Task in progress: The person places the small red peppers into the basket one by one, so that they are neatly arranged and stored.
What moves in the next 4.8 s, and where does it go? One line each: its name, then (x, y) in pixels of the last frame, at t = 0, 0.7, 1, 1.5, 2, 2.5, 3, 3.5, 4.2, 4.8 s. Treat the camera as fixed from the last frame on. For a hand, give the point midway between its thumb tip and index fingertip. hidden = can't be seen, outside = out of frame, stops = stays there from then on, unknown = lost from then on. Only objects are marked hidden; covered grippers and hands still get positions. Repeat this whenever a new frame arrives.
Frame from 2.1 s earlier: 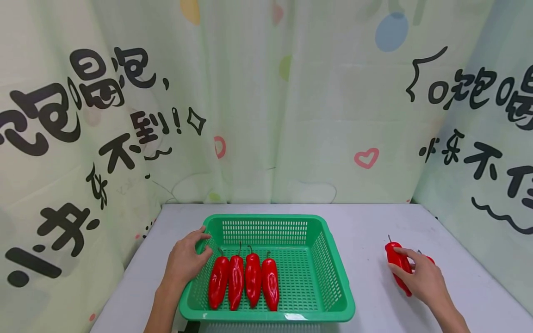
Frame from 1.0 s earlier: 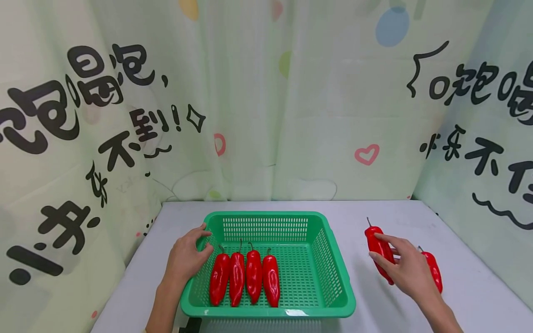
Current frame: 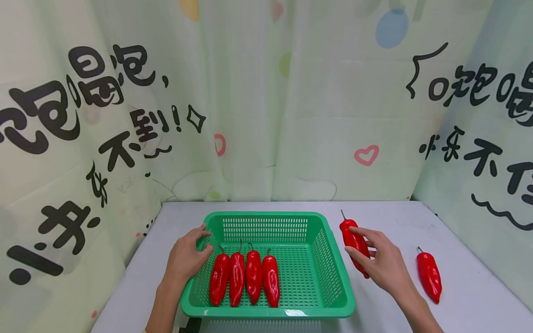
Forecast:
small red pepper: (356, 247) (340, 246) (331, 248) (319, 252) (307, 259) (299, 266) (296, 280) (287, 282) stops
right hand: (355, 240) (340, 238) (330, 238) (317, 241) (305, 249) (297, 256) (293, 271) (291, 272) (307, 250) (328, 240)

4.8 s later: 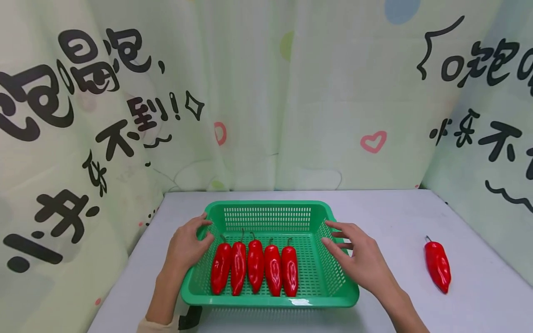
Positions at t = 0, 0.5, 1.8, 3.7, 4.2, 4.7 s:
right hand: (331, 230) (358, 216) (427, 218) unknown

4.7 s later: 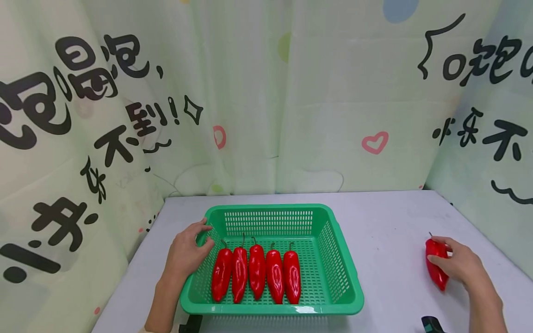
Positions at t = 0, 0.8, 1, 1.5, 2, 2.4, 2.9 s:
small red pepper: (437, 263) (414, 241) (402, 238) (376, 238) (348, 245) (340, 250) hidden
right hand: (436, 250) (415, 227) (403, 225) (375, 224) (347, 228) (341, 234) unknown

